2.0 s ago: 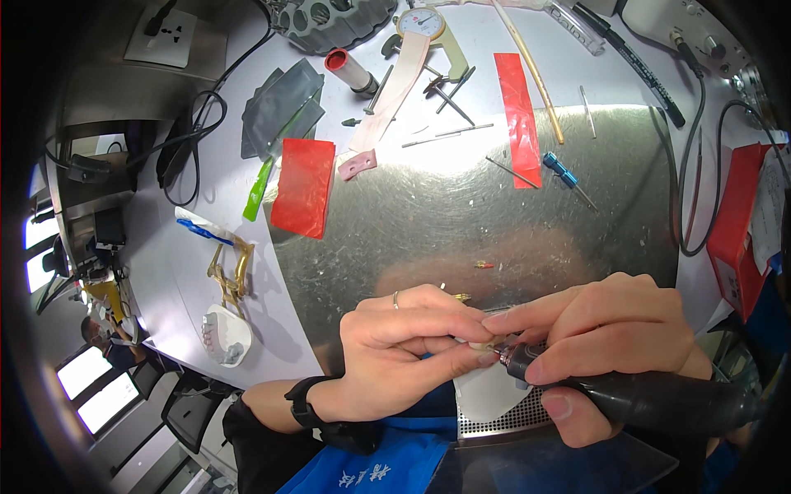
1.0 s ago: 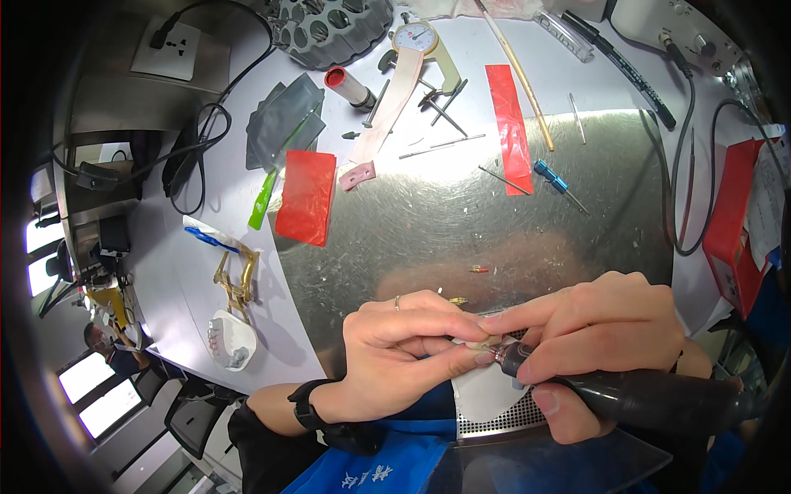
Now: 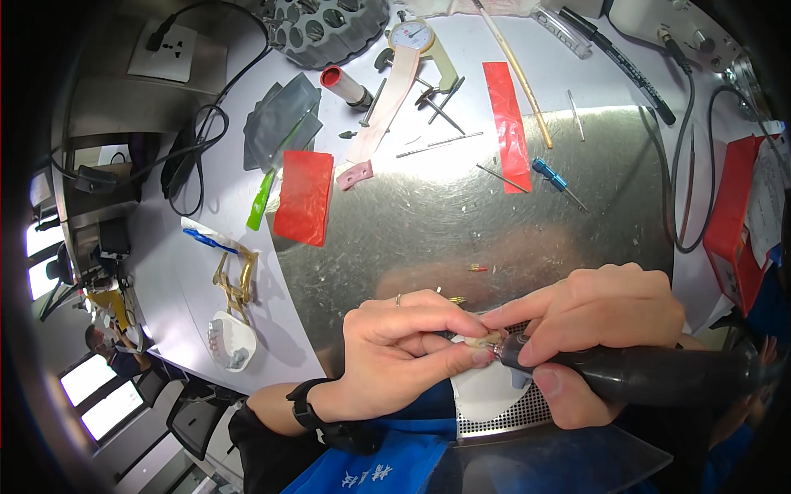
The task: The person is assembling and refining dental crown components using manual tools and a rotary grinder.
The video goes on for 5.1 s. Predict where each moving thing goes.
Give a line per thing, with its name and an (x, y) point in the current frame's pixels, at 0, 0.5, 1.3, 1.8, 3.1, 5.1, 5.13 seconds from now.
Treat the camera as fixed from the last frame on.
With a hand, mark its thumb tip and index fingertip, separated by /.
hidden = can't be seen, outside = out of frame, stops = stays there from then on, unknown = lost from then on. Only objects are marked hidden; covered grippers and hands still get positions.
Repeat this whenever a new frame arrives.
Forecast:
black rotary grinder handpiece: (633, 374) (630, 387) (626, 380) (634, 379) (596, 126) stops
ivory dental crown bridge: (486, 340) (484, 342) (483, 340) (485, 341) (436, 261) (481, 323) (483, 325)
tiny red-tipped screw: (478, 268) (478, 268) (478, 268) (478, 268) hidden (496, 319) (497, 321)
left hand: (477, 357)/(483, 329) (483, 359)/(481, 332) (478, 355)/(482, 327) (480, 358)/(486, 330) (426, 278)/(437, 247) (473, 332)/(473, 319) (474, 334)/(475, 323)
right hand: (534, 372)/(533, 359) (532, 382)/(534, 360) (530, 379)/(531, 360) (528, 373)/(534, 360) (495, 272)/(499, 259) (499, 320)/(492, 311) (499, 322)/(494, 313)

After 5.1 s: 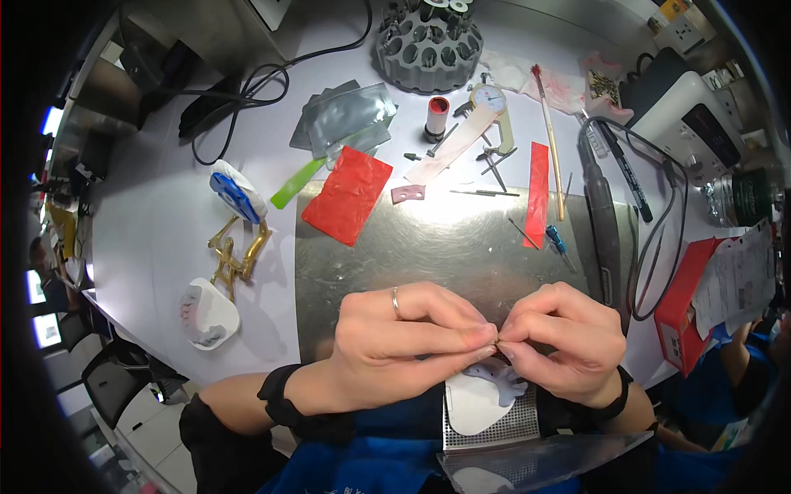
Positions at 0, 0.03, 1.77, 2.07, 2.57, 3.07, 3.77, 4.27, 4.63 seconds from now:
ivory dental crown bridge: (493, 341) (495, 342) (477, 321) (482, 335) (494, 349) (495, 339) (500, 354) (501, 357) (508, 355)
white dental model with lavender teeth: (482, 395) (482, 395) (482, 395) (482, 395) (482, 395) (479, 394) (469, 385) (471, 385) (478, 388)
tiny red-tipped screw: (498, 342) (499, 344) (486, 323) hidden hidden hidden hidden hidden hidden
left hand: (479, 350)/(493, 334) (481, 351)/(495, 337) (466, 328)/(477, 309) (472, 341)/(486, 280) (484, 362)/(494, 296) (473, 379)/(473, 353) (470, 360)/(472, 346) (463, 356)/(466, 341) (465, 354)/(464, 342)
right hand: (502, 342)/(504, 332) (502, 344)/(505, 333) (506, 334)/(512, 320) (497, 347)/(496, 326) (502, 349)/(496, 336) (509, 350)/(504, 337) (512, 354)/(507, 341) (521, 362)/(513, 353) (526, 358)/(508, 343)

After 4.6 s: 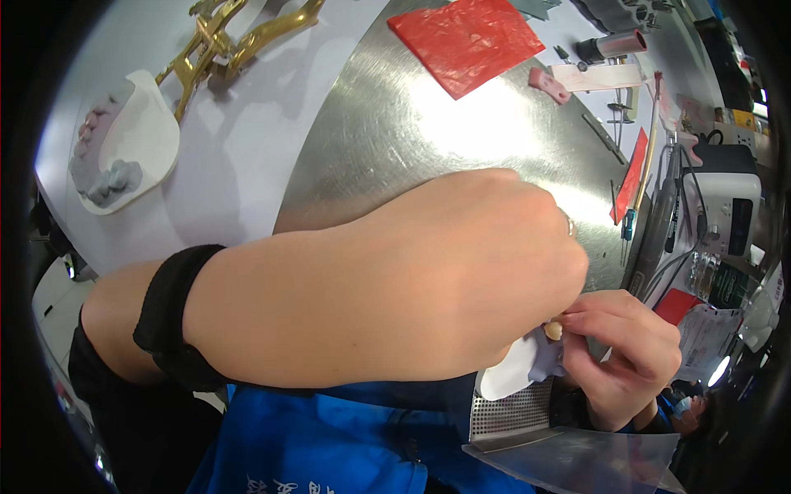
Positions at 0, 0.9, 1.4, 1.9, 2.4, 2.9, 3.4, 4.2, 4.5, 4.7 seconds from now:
ivory dental crown bridge: (554, 330) (559, 335) (569, 335) (572, 342) hidden hidden hidden hidden (545, 333) (546, 338)
white dental model with lavender teeth: (519, 364) (515, 372) (516, 373) (513, 379) (515, 379) (515, 380) (511, 381) (559, 358) (535, 360) (533, 357)
left hand: (500, 314)/(503, 298) (504, 299)/(497, 298) (511, 296)/(503, 294) (499, 300)/(491, 299) (496, 298)/(485, 298) (503, 307)/(492, 301) (501, 303)/(492, 300) (529, 336)/(521, 313) (510, 385)/(569, 293) (496, 399)/(585, 308)
right hand: (565, 337)/(570, 317) (571, 336)/(572, 320) (576, 335)/(574, 319) (560, 349)/(575, 318) (558, 346)/(572, 315) (559, 348)/(572, 320) (563, 351)/(577, 326) (641, 291)/(648, 270) (625, 255)/(644, 233) (619, 236)/(634, 211)

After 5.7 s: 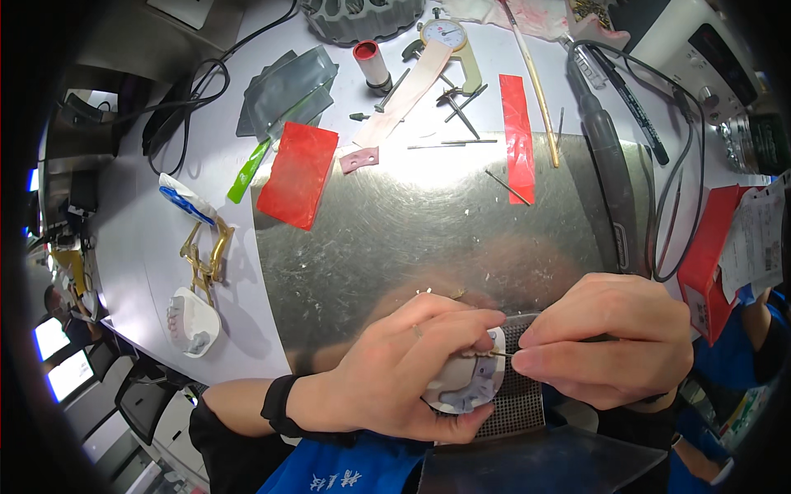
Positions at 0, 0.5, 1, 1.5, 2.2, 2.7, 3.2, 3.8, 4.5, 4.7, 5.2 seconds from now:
ivory dental crown bridge: (476, 351) (469, 346) (477, 347) (482, 346) (472, 347) (479, 348) (478, 348) (467, 335) (461, 344) (463, 345) (512, 295)
white dental model with lavender teeth: (467, 374) (459, 377) (462, 376) (466, 375) (464, 375) (468, 376) (468, 376) (463, 362) (464, 359) (469, 361) (473, 359)
small blue screwdriver: (514, 356) (508, 352) (502, 349) (506, 351) hidden hidden hidden (475, 342) (537, 319) (539, 317) (543, 312)
left hand: (482, 401)/(500, 333) (482, 394)/(502, 328) (484, 397)/(501, 330) (485, 395)/(499, 334) (484, 394)/(496, 334) (483, 394)/(501, 334) (483, 394)/(501, 335) (481, 383)/(487, 317) (483, 381)/(482, 289) stops
right hand: (526, 369)/(522, 364) (506, 367)/(492, 352) (504, 371)/(496, 352) (509, 376)/(504, 357) (513, 363)/(501, 350) (514, 374)/(506, 359) (518, 378)/(506, 366) (519, 363)/(508, 366) (499, 345)/(483, 328) (491, 344)/(480, 325) (529, 301)/(525, 277)

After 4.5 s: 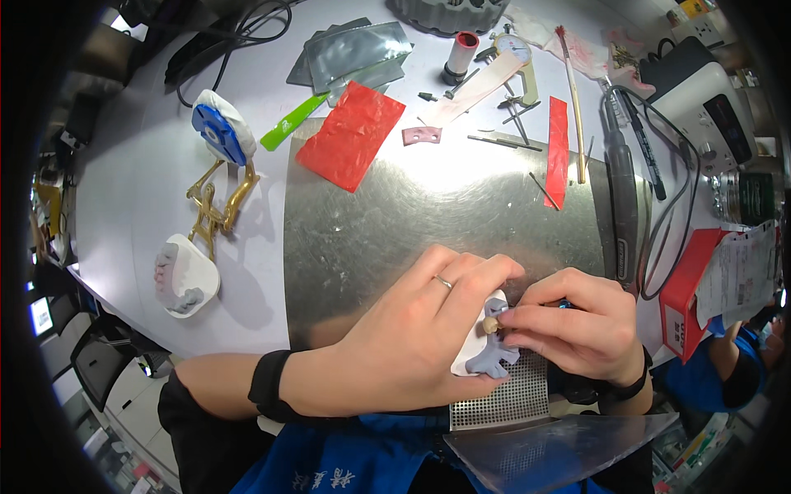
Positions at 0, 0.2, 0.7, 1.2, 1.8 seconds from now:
ivory dental crown bridge: (492, 325) (491, 327) (538, 284) (530, 258) (530, 258)
small blue screwdriver: (564, 305) (567, 302) (577, 295) (588, 286) (535, 319)
left hand: (492, 369)/(521, 272) (487, 370)/(518, 276) (486, 370)/(514, 279) (488, 380)/(528, 298) (489, 382)/(528, 300)
right hand: (517, 332)/(511, 311) (508, 332)/(507, 310) (546, 294)/(548, 271) (582, 293)/(586, 272) (536, 331)/(542, 311)

